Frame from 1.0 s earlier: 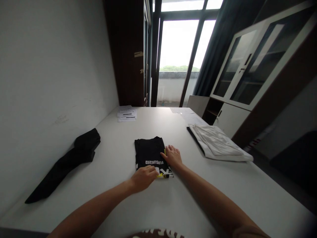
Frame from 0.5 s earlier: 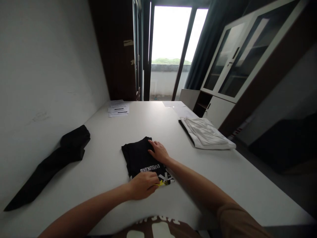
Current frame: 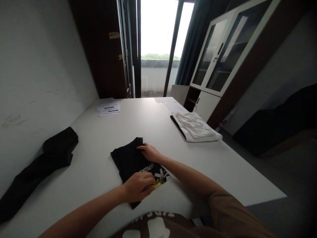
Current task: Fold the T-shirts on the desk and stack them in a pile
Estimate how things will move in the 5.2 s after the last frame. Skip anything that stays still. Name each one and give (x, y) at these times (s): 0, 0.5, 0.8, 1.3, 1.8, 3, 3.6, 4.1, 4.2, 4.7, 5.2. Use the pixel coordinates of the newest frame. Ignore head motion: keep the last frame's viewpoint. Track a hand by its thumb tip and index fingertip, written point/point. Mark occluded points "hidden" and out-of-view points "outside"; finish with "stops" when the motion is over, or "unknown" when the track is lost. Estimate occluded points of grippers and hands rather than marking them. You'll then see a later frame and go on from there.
black T-shirt with white and yellow print: (139, 167) (144, 163) (166, 143) (193, 117) (191, 125) (196, 125) stops
plain black garment: (40, 169) (40, 169) (40, 169) (40, 169) (40, 169) (40, 169) (66, 158) (132, 139) (130, 139) (133, 141) (144, 165)
left hand: (154, 189)/(155, 189) (152, 184)/(156, 183) (148, 176)/(152, 175) (147, 174)/(151, 174) (148, 175)/(151, 174) (103, 143)/(102, 139) (96, 147)/(91, 143) (146, 146)/(145, 141) (143, 144)/(142, 140) (132, 142)/(131, 143) (141, 145)/(142, 148)
right hand: (143, 152)/(137, 147) (148, 145)/(141, 141) (167, 128)/(161, 122) (193, 105)/(192, 102) (196, 123)/(201, 122) (193, 125)/(195, 123) (176, 128)/(174, 124) (145, 130)/(147, 126) (146, 130)/(147, 125) (148, 131)/(145, 128) (148, 131)/(146, 127)

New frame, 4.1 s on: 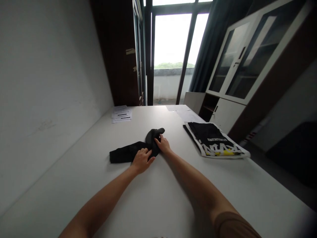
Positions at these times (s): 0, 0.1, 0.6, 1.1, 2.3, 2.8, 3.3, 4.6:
plain black garment: (140, 149) (138, 149) (141, 153) (151, 183) (153, 187) (152, 184) (149, 181) (150, 190)
left hand: (155, 157)/(154, 152) (151, 155)/(152, 150) (141, 151)/(140, 152) (150, 156)/(150, 159) (139, 146)/(142, 145) (134, 144)/(137, 142) (127, 142)/(131, 139) (143, 158)/(146, 151)

